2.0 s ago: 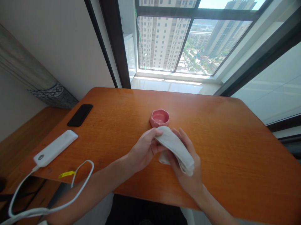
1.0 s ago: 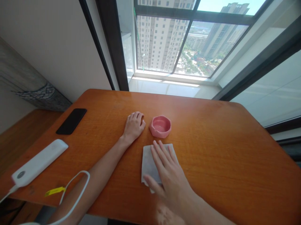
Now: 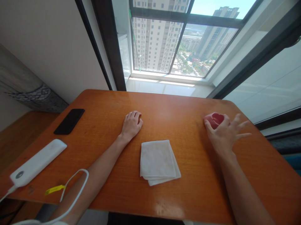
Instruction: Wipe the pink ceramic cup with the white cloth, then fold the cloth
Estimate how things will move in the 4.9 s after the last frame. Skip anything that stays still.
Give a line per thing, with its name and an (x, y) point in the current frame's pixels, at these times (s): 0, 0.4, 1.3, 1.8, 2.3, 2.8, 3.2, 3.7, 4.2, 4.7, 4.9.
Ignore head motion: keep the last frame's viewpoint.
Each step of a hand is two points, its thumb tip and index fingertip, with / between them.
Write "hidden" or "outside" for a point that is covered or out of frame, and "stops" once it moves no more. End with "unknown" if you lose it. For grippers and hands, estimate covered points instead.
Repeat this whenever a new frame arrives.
white cloth: (159, 162) (172, 156) (234, 155) stops
left hand: (140, 119)/(142, 116) (140, 119)/(142, 116) (133, 114)/(138, 111) (139, 109)/(137, 102) (139, 111)/(141, 106) (151, 144)/(155, 129) (149, 143)/(151, 129) stops
right hand: (206, 119)/(219, 115) (161, 157)/(162, 139) (168, 118)/(170, 111) (168, 111)/(169, 105) (164, 116)/(163, 109) (154, 147)/(150, 132) (158, 142)/(154, 130) stops

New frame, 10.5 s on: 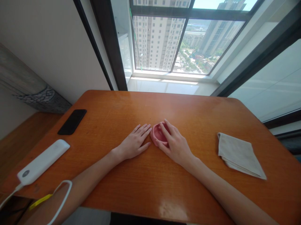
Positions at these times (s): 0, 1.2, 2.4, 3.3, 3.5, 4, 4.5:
white cloth: (239, 156) (237, 154) (201, 162) (162, 139) (162, 135) (161, 134) (157, 132)
right hand: (157, 139)/(159, 123) (230, 124)/(234, 121) (193, 143)/(194, 139) (158, 122)/(158, 120) (156, 118)/(156, 116) (177, 120)/(172, 114) (171, 142)/(166, 128)

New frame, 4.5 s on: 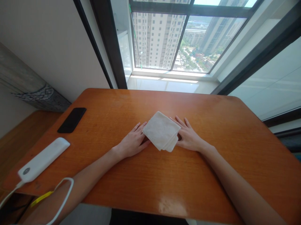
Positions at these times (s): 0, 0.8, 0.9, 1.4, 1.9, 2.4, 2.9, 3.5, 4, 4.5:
white cloth: (161, 131) (161, 131) (161, 131) (161, 131) (161, 131) (157, 130) (159, 130) (159, 130) (154, 128) (158, 128)
left hand: (150, 141)/(153, 131) (142, 133)/(145, 121) (141, 131)/(144, 121) (140, 130)/(140, 119) stops
right hand: (171, 140)/(166, 126) (171, 134)/(167, 121) (178, 127)/(175, 117) (185, 121)/(187, 114) (176, 125)/(175, 131) (176, 125)/(173, 131) (178, 125)/(174, 118) (177, 125)/(174, 117) (150, 139)/(148, 118) (154, 141)/(149, 124)

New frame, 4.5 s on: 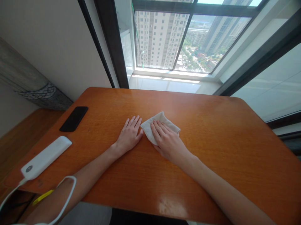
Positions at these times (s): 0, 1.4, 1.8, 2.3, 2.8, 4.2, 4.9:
pink ceramic cup: hidden (157, 130) (155, 127) (150, 137) stops
white cloth: (160, 128) (159, 130) (167, 128) (161, 140) (160, 145) (163, 142) (161, 140)
left hand: (142, 130)/(142, 119) (142, 130)/(141, 119) (146, 133)/(147, 117) (148, 151)/(151, 135) (148, 145)/(147, 123) (151, 153)/(149, 120) (151, 151)/(148, 118)
right hand: (155, 141)/(151, 124) (154, 140)/(153, 141) (154, 132)/(159, 134) (158, 132)/(149, 129) (160, 137)/(153, 134) (159, 137)/(155, 133) (154, 143)/(151, 135)

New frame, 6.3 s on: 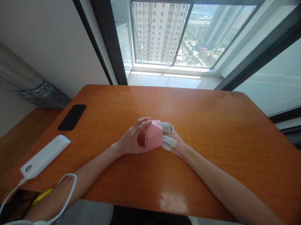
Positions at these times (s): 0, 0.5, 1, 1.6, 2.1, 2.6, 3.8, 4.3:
left hand: (152, 149)/(151, 122) (152, 149)/(153, 126) (154, 148)/(150, 120) (157, 144)/(154, 124) (155, 156)/(157, 135) (156, 150)/(153, 123) (154, 139)/(152, 123) (156, 149)/(158, 128)

